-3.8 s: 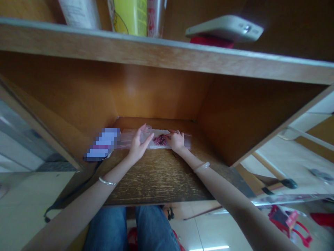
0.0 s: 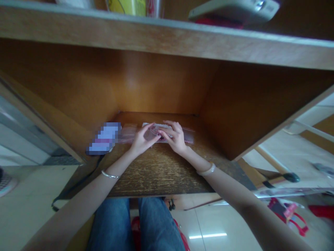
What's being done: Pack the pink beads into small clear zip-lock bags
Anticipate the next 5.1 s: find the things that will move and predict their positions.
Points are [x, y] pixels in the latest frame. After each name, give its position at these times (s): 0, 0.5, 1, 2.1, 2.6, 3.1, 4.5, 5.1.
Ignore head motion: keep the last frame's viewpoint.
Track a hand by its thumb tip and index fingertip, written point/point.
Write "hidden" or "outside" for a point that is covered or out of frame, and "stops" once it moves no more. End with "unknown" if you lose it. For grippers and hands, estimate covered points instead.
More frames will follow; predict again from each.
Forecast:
left hand: [160, 136]/[156, 124] [154, 131]/[150, 122] [158, 133]/[152, 122] [156, 130]/[151, 122] [157, 132]/[152, 122] [159, 134]/[154, 123] [151, 128]/[149, 129] [151, 127]/[148, 129]
right hand: [162, 132]/[158, 130] [157, 139]/[156, 139] [162, 129]/[161, 129] [162, 133]/[161, 131] [165, 131]/[162, 131] [166, 133]/[164, 134] [163, 130]/[162, 125] [163, 128]/[161, 131]

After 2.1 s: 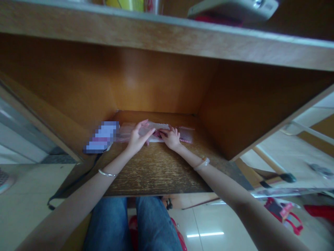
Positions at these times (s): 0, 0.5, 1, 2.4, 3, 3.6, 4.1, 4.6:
small clear zip-lock bag: [148, 133] [148, 133] [149, 134] [152, 137] [154, 135] [155, 136] stops
left hand: [154, 130]/[149, 121] [155, 131]/[150, 122] [157, 134]/[152, 122] [149, 127]/[147, 128] [149, 127]/[147, 128] [150, 127]/[148, 129] [151, 128]/[150, 130] [153, 130]/[152, 131]

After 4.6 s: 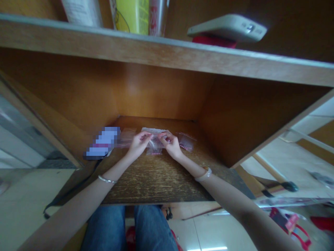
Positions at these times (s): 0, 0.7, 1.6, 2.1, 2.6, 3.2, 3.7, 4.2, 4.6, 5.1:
small clear zip-lock bag: [155, 144] [155, 147] [157, 151] [185, 144] stops
small clear zip-lock bag: hidden hidden hidden hidden hidden [128, 138] [131, 134] [151, 139] [152, 142] [153, 142]
left hand: [154, 136]/[152, 137] [155, 137]/[155, 138] [157, 139]/[156, 145] [182, 138]/[180, 136] [185, 147]/[185, 141] [140, 136]/[140, 131] [134, 139]/[134, 136] [155, 147]/[158, 134] [150, 146]/[156, 133] [150, 143]/[154, 135]
right hand: [159, 136]/[158, 138] [157, 138]/[156, 138] [156, 141]/[163, 147] [188, 137]/[191, 142] [189, 136]/[189, 129] [169, 137]/[172, 122] [148, 145]/[142, 137] [150, 141]/[147, 136] [153, 139]/[147, 135] [156, 137]/[150, 134]

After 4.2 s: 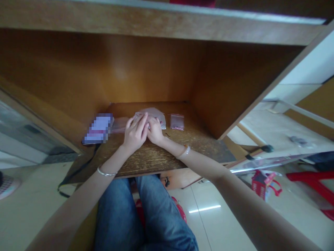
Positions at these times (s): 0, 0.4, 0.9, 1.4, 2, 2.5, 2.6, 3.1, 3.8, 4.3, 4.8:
left hand: [147, 127]/[149, 115] [143, 126]/[147, 114] [143, 123]/[145, 116] [141, 123]/[144, 117] [141, 123]/[143, 120] [140, 123]/[141, 126] [139, 123]/[141, 125] [139, 123]/[141, 126] [138, 121]/[139, 120] [138, 124]/[142, 123] [137, 124]/[140, 120]
right hand: [143, 123]/[140, 119] [145, 120]/[139, 117] [147, 118]/[142, 116] [144, 119]/[143, 121] [144, 121]/[142, 126] [143, 123]/[142, 126] [143, 123]/[142, 127] [143, 123]/[142, 126] [143, 123]/[143, 127] [143, 124]/[143, 127] [141, 127]/[139, 122]

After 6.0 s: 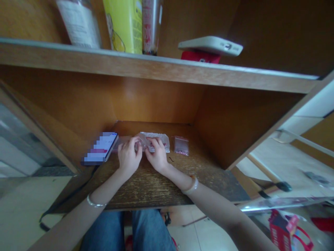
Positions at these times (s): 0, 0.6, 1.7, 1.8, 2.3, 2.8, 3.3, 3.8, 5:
small clear zip-lock bag: [144, 142] [142, 145] [148, 141] [150, 141] [152, 145] [154, 146] [156, 149] [155, 147] hidden
left hand: [139, 144]/[140, 140] [147, 145]/[142, 137] [156, 144]/[151, 131] [157, 144]/[152, 132] [159, 149]/[155, 135] [161, 154]/[159, 136] [162, 157]/[162, 139] [162, 156]/[161, 140] unknown
right hand: [148, 147]/[146, 139] [150, 147]/[147, 146] [162, 149]/[162, 147] [163, 148]/[163, 147] [163, 146]/[162, 146] [163, 145]/[161, 143] [159, 151]/[158, 145] [159, 154]/[159, 144] [167, 143]/[166, 143]

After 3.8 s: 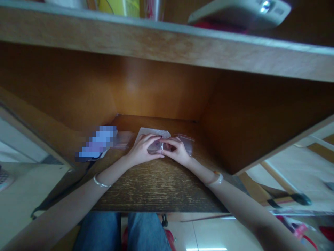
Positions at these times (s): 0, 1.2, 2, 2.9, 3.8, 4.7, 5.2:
small clear zip-lock bag: [155, 146] hidden [148, 144] [149, 146] [153, 146] [147, 139] [146, 139]
right hand: [159, 153]/[159, 142] [169, 141]/[168, 141] [170, 140]/[169, 140] [167, 143]/[166, 142] [163, 146]/[160, 142] [163, 147]/[162, 146] [168, 138]/[167, 137]

